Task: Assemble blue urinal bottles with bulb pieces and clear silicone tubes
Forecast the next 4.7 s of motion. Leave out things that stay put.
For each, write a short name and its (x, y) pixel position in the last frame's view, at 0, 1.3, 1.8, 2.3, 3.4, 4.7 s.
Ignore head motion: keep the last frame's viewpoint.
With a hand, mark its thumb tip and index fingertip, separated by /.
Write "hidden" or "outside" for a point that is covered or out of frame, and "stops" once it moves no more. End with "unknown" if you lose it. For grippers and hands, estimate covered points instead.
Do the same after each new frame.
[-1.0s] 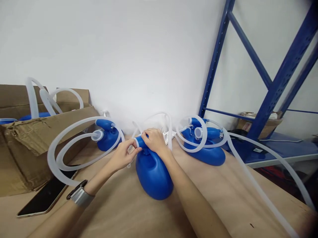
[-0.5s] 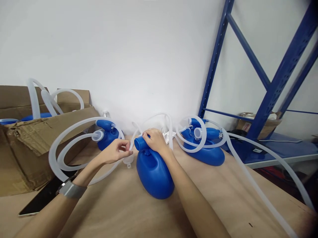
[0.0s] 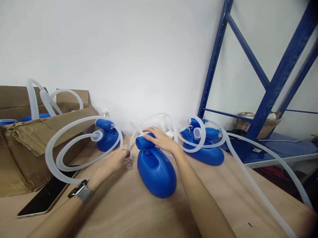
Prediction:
blue urinal bottle: (157, 173) (172, 164) (170, 163) (166, 163) hidden (166, 167)
blue bulb piece with handle: (145, 141) (129, 163) (136, 165) (131, 168) stops
clear silicone tube with cap: (159, 114) (159, 114) (159, 114) (160, 108) (157, 110) (153, 109)
white plastic ring: hidden (149, 138) (149, 138) hidden hidden (144, 142)
left hand: (130, 158)/(127, 161) (128, 160)/(127, 156) (137, 161)/(137, 155) (150, 140)/(149, 135) (149, 139)/(149, 139) (131, 134)/(127, 129)
right hand: (144, 134)/(142, 132) (166, 153)/(159, 143) (156, 144)/(154, 139) (157, 140)/(153, 142) unknown

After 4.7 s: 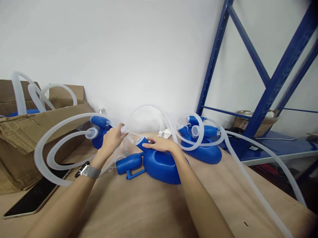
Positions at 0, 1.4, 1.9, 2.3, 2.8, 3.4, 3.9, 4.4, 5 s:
blue urinal bottle: (162, 165) (160, 167) (159, 167) (164, 167) (177, 168) (175, 162) (178, 162) stops
blue bulb piece with handle: (129, 164) (129, 164) (129, 164) (129, 164) (129, 164) (129, 164) (128, 172) (139, 172) (142, 166)
clear silicone tube with cap: (149, 106) (141, 106) (136, 105) (137, 104) (141, 106) stops
left hand: (126, 131)/(123, 126) (145, 140)/(134, 146) (134, 142)/(124, 147) (124, 153)/(121, 153) (123, 158)/(125, 158) (130, 156)/(129, 159) (127, 157)/(130, 156) (121, 167)/(123, 167) (124, 162)/(126, 150)
right hand: (141, 145)/(141, 143) (140, 158)/(138, 146) (140, 160)/(140, 147) (156, 167)/(149, 143) (169, 153)/(166, 141) (155, 145)/(152, 132) (140, 166)/(134, 156) (136, 178)/(134, 163) (139, 170)/(142, 159)

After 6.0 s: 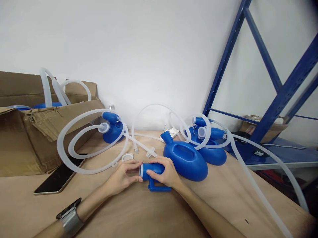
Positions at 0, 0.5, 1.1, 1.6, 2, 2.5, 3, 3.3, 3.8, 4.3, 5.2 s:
blue urinal bottle: (185, 159) (185, 159) (190, 162) (188, 160) (180, 159) (176, 161) (173, 160) (172, 161) (171, 165) (171, 166) (176, 159)
blue bulb piece with handle: (153, 172) (153, 174) (148, 181) stops
white plastic ring: (142, 171) (142, 170) (135, 176) stops
white plastic ring: hidden hidden hidden (126, 156) (125, 164) (132, 142) (153, 139) (152, 141) (148, 150) (149, 150) (156, 138)
left hand: (145, 180)/(147, 164) (146, 178)/(148, 160) (131, 160)/(131, 164) (125, 160)/(127, 163) (126, 166)/(125, 165) (136, 146)/(132, 147) (156, 145)/(153, 138) (155, 146)/(156, 138) (162, 140)/(159, 147) (156, 133)/(167, 140) (142, 140)/(144, 139)
right hand: (147, 172)/(148, 164) (149, 164)/(148, 163) (167, 152)/(164, 149) (169, 147)/(172, 141) (167, 149)/(166, 143) (167, 150)/(163, 144) (169, 148)/(170, 142) (169, 148)/(169, 143) (167, 152)/(167, 146) (166, 153)/(166, 146) (173, 145)/(174, 139)

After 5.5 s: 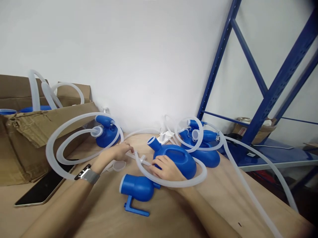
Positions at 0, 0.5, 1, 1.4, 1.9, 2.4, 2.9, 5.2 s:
clear silicone tube with cap: (181, 184) (192, 202) (208, 214) (209, 210) (208, 210) (208, 208) (209, 205) (206, 199)
left hand: (126, 160)/(132, 154) (139, 153)/(137, 154) (131, 136)/(141, 132) (127, 137)/(137, 134) (155, 148)/(153, 133) (150, 143)/(156, 135) (146, 145)/(156, 133) (151, 140)/(157, 141)
right hand: (154, 168)/(148, 165) (165, 154)/(166, 144) (174, 149)/(173, 142) (174, 149)/(174, 142) (170, 149)/(173, 143) (168, 151)/(172, 143) (166, 144)/(171, 144) (157, 139)/(157, 144)

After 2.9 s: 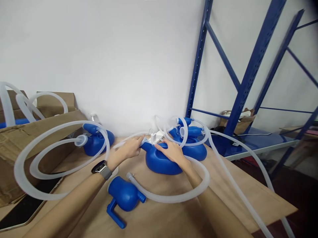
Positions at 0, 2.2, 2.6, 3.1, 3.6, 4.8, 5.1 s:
clear silicone tube with cap: (188, 196) (192, 194) (194, 196) (195, 196) (193, 196) (198, 202) (197, 200)
left hand: (137, 147)/(146, 134) (140, 142)/(147, 142) (136, 144)/(143, 148) (137, 144)/(143, 145) (140, 141)/(136, 148) (148, 142)/(146, 144) (143, 142)/(142, 138)
right hand: (155, 144)/(160, 144) (146, 140)/(147, 145) (147, 144)/(148, 145) (148, 145)/(147, 144) (147, 146)/(148, 144) (148, 145)/(148, 146) (148, 145)/(148, 143)

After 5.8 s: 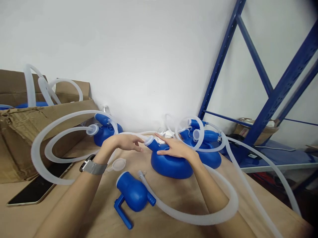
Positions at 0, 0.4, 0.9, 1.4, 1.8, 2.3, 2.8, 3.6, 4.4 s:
blue urinal bottle: (170, 162) (167, 167) (166, 168) (168, 161) (169, 158) stops
blue bulb piece with handle: (133, 192) (133, 192) (133, 192) (133, 192) (127, 197) (118, 168) (119, 178) (123, 186) (123, 177)
clear silicone tube with cap: (213, 215) (213, 216) (212, 214) (216, 224) (221, 230) (235, 218) (240, 218) (255, 229) (238, 224)
white plastic ring: (121, 178) (121, 178) (121, 178) (121, 178) (112, 173) (101, 167) (101, 176) hidden hidden
right hand: (157, 152)/(155, 133) (150, 152)/(149, 132) (150, 148)/(150, 132) (149, 149)/(148, 146) (139, 189)/(134, 176) (150, 181)/(146, 171) (145, 177)/(143, 172) (146, 179)/(143, 174) (150, 179)/(146, 160)

